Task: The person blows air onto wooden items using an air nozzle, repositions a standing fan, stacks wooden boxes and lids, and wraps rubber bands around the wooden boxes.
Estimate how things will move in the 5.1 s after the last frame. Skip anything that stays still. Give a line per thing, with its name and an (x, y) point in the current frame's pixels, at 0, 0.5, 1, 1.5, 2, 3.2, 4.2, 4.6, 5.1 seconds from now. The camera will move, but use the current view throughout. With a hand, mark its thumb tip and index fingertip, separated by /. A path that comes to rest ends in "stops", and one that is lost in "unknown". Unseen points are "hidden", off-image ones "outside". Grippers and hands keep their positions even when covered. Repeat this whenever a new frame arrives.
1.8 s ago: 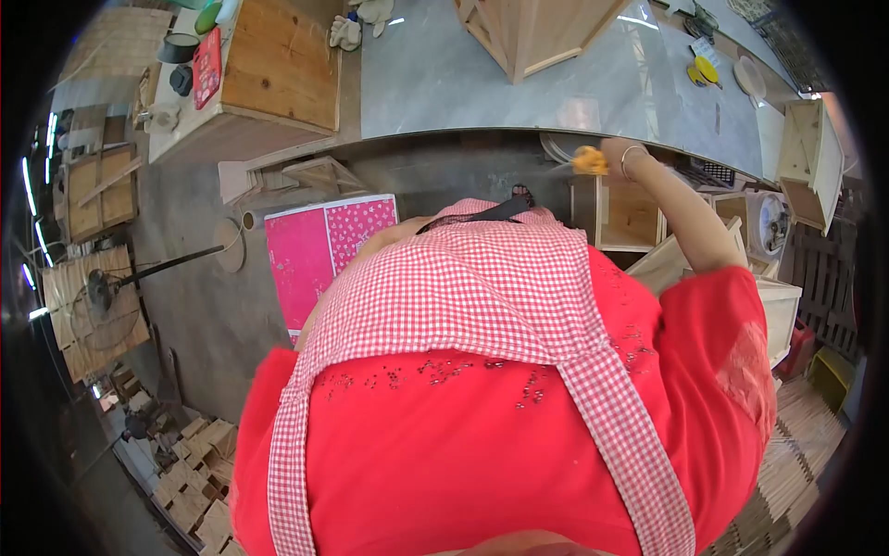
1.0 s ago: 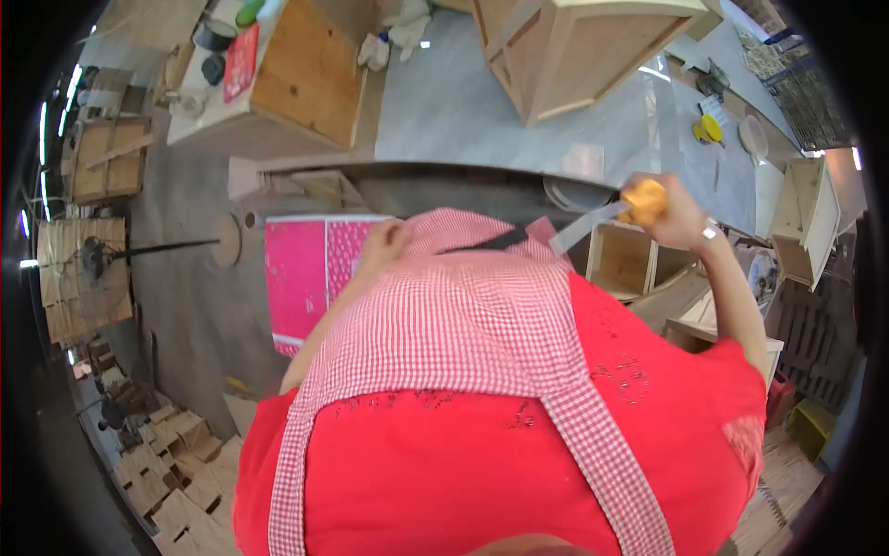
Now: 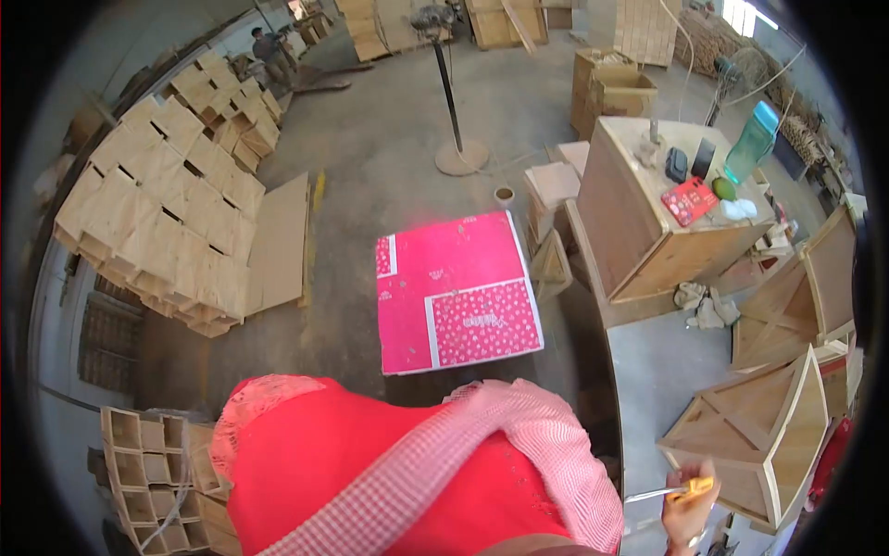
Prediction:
orange air nozzle gun: (690, 488) (741, 460) outside (690, 486) (659, 400) (680, 539) (610, 391) (599, 546) outside
left hand: (439, 388)/(431, 385) (381, 531)/outside (325, 529)/(505, 508) (585, 487)/(556, 479) (571, 330)/(577, 320) (668, 525)/(676, 525) (623, 431)/(620, 420) (583, 531)/(605, 537) (798, 416)/(775, 398)
right hand: (665, 484)/(678, 479) (741, 455)/(742, 454) (740, 518)/(768, 494) (686, 487)/(689, 480) (667, 428)/(674, 416) (635, 522)/(643, 521) (596, 518)/(614, 516) (603, 529)/(615, 528) outside

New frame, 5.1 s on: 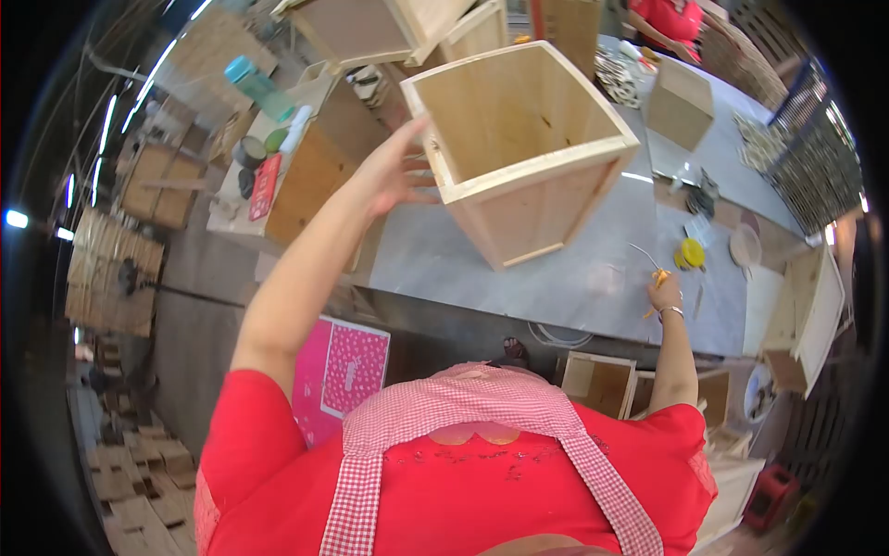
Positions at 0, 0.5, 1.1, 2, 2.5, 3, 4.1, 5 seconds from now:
tapered wooden planter box: (521, 153) (451, 194) (239, 416) outside outside outside hidden hidden
left hand: (427, 127)/(430, 148) (348, 274)/(350, 263) (245, 502)/(246, 498) outside outside outside unknown
right hand: (650, 288)/(665, 278) (581, 253)/(591, 230) (213, 420)/(204, 403) (188, 554)/(191, 545) outside outside unknown

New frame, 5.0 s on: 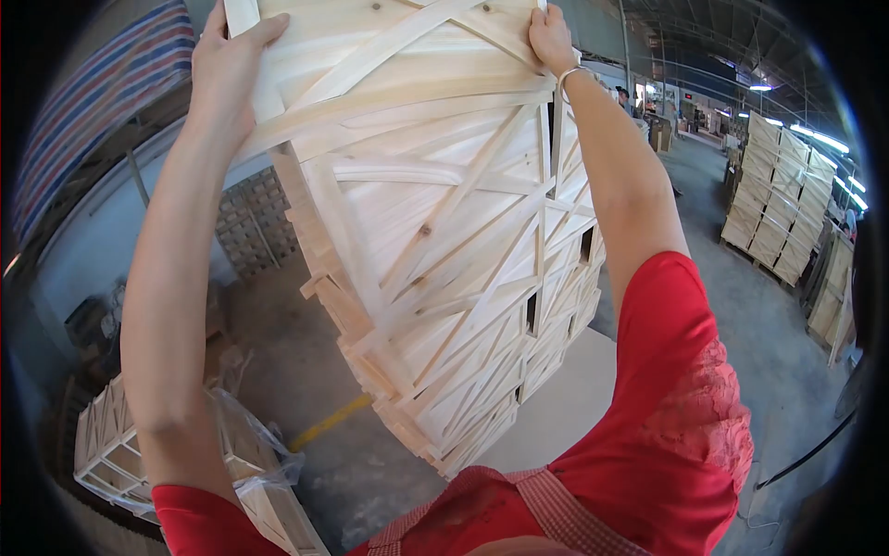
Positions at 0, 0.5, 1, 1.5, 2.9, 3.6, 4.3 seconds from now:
black standing fan: (813, 452) (813, 452) (813, 452) (813, 452) hidden (832, 299) (810, 267)
left hand: (293, 15)/outside (300, 28)/(267, 19) unknown
right hand: (538, 10)/(540, 7) (537, 63)/(548, 63) unknown

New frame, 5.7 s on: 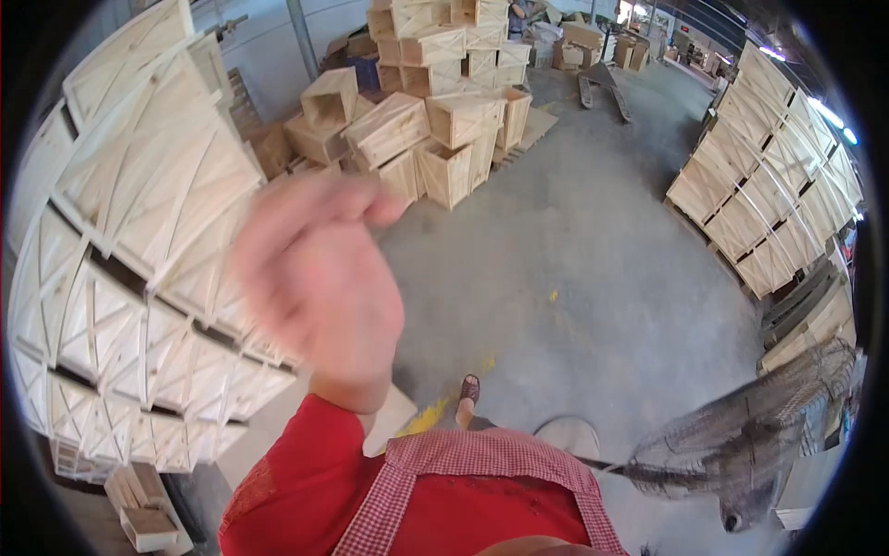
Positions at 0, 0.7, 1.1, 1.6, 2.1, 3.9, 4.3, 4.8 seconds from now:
left hand: (325, 244)/(322, 181) outside outside (487, 70)/(484, 70) (498, 84)/(496, 86) (521, 96)/(520, 98) stops
right hand: (608, 524)/(619, 526) (598, 238)/(598, 242) (574, 218)/(573, 223) (589, 154)/(590, 159) (573, 118)/(574, 120) (567, 132)/(568, 135) (586, 142)/(589, 146) (583, 127)/(585, 131)

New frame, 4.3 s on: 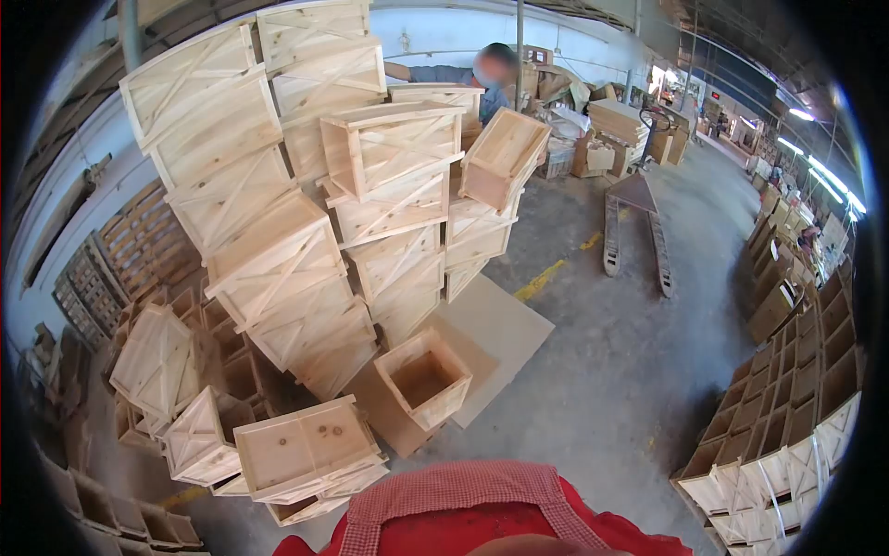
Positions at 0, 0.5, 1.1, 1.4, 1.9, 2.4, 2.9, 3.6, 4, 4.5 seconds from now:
tapered wooden planter box: (503, 157) (503, 157) (503, 157) (503, 157) (503, 157) (503, 157) (503, 157) (531, 133) (561, 107) (596, 143)
tapered wooden planter box: (393, 146) (393, 146) (393, 146) (393, 146) (393, 146) (393, 146) (393, 146) (413, 145) (423, 155) (417, 164)
left hand: (402, 470)/(403, 473) (394, 481)/(395, 484) (341, 179)/(341, 183) (388, 211)/(390, 216) (348, 129)/(343, 137) (390, 123)/(377, 139) (444, 102)/(421, 124) (435, 106)/(426, 122) (435, 105)/(428, 116) (448, 126)/(433, 126)
right hand: (546, 497)/(552, 500) (542, 494)/(546, 498) (553, 462)/(556, 464) (553, 403)/(554, 408) (562, 350)/(566, 352) (561, 164)/(564, 159) (541, 131)/(546, 131) (523, 131)/(527, 136) (545, 93)/(544, 87) (606, 154)/(609, 152)

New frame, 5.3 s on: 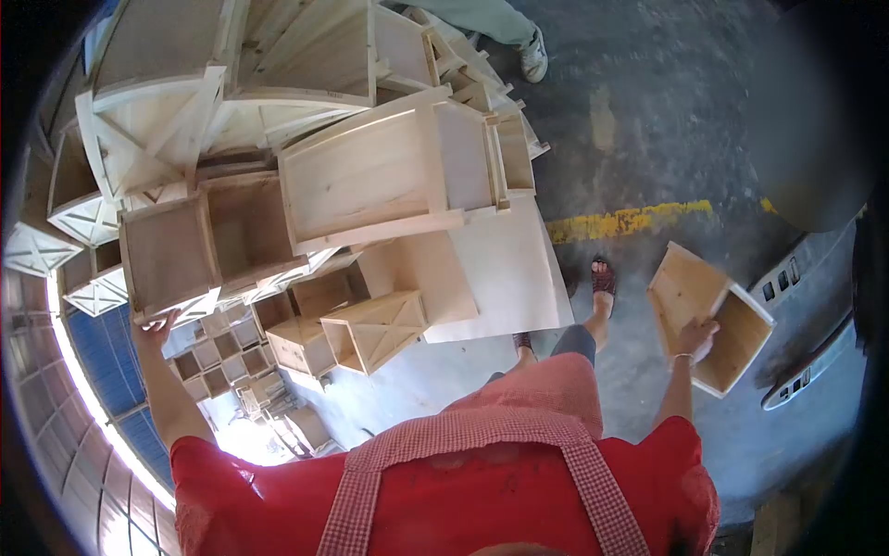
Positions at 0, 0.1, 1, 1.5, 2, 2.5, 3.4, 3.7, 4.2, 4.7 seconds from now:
tapered wooden planter box: (708, 320) (700, 316) (647, 317) stops
tapered wooden planter box: (167, 257) (167, 260) (191, 239) (191, 293) (297, 431) (378, 370) (380, 322) (428, 290) (476, 331) (481, 348)
left hand: (138, 307)/(163, 310) (134, 305)/(156, 308) (139, 303)/(154, 295) (142, 383)/(151, 367) (238, 502)/(240, 490) (343, 455)/(348, 445) (383, 417)/(402, 402) (411, 363)/(417, 357) (479, 385)/(480, 380) (462, 396)/(459, 381)
right hand: (697, 319)/(706, 325) (677, 307)/(688, 311) (404, 208)/(416, 167) (417, 181)/(443, 173) (421, 186)/(448, 170) (281, 401)/(254, 386) (361, 409)/(351, 404) (410, 368)/(411, 364) (431, 389)/(432, 382) (373, 162)/(372, 129)

